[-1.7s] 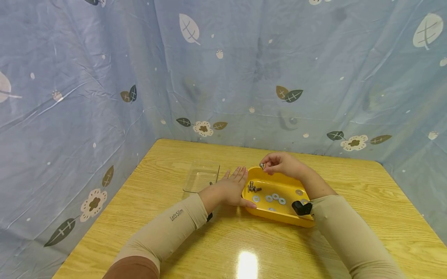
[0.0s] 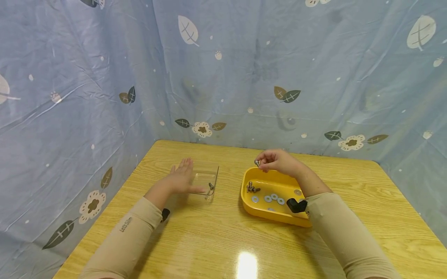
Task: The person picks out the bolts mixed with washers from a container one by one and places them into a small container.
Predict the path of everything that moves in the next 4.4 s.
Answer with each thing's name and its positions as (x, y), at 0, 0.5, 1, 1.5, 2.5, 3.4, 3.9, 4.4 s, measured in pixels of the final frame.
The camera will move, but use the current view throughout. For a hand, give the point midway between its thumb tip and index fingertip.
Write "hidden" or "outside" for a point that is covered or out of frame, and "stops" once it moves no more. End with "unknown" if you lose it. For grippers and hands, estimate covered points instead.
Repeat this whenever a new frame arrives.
small metal bolt: (257, 163) (256, 163) (252, 161) (239, 157) (204, 166) (203, 176) (209, 192) (209, 192)
right hand: (258, 165) (257, 165) (254, 163) (241, 160) (204, 170) (202, 176) (202, 175) (209, 165)

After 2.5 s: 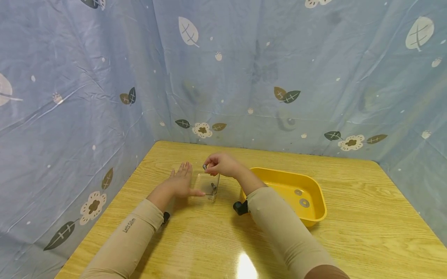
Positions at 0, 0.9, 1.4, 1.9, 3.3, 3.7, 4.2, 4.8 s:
small metal bolt: (205, 167) (203, 176) (210, 192) (210, 192) (210, 192) (210, 192) hidden hidden
right hand: (205, 170) (203, 177) (203, 176) (209, 166) (263, 166) (266, 168) (265, 170) (264, 173)

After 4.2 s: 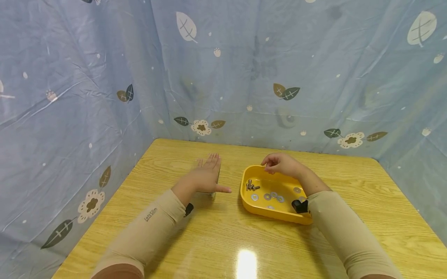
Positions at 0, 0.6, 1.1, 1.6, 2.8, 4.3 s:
left hand: (227, 173) (255, 184) unknown
right hand: (264, 168) (263, 171) (260, 179) (260, 189) (259, 193) (256, 185)

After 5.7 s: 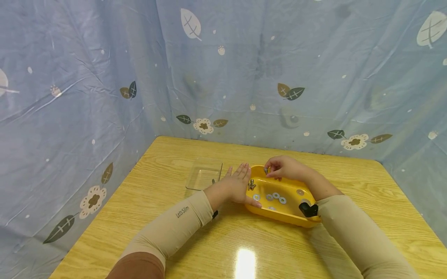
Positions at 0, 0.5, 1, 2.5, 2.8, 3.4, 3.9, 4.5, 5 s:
small metal bolt: (266, 170) (267, 168) (266, 167) (244, 162) (224, 166) (206, 168) (204, 172) stops
left hand: (257, 186) (251, 182) (220, 172) unknown
right hand: (267, 174) (268, 172) (267, 170) (244, 165) (226, 167) (207, 171) (205, 174) (207, 170) (222, 161)

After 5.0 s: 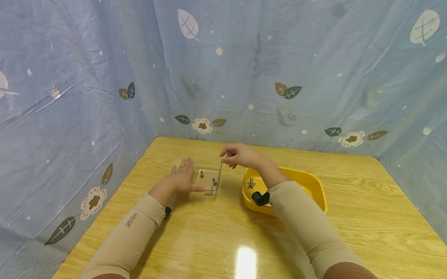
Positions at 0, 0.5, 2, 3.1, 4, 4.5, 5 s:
right hand: (221, 160) (251, 156) (273, 164) (264, 166) (256, 182) stops

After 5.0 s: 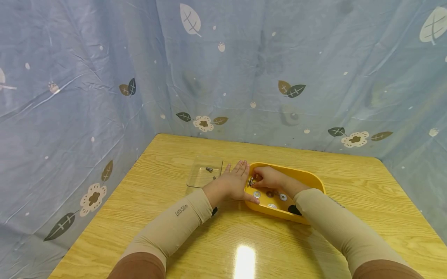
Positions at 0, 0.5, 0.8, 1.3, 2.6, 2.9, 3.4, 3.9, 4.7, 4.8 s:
small metal bolt: hidden hidden hidden hidden (253, 180) (253, 179) (254, 179) (260, 172) (268, 160) (268, 160)
right hand: (254, 184) (253, 182) (253, 184) (253, 185) (254, 185) (253, 185) (254, 183) (260, 173) (270, 164) (270, 164)

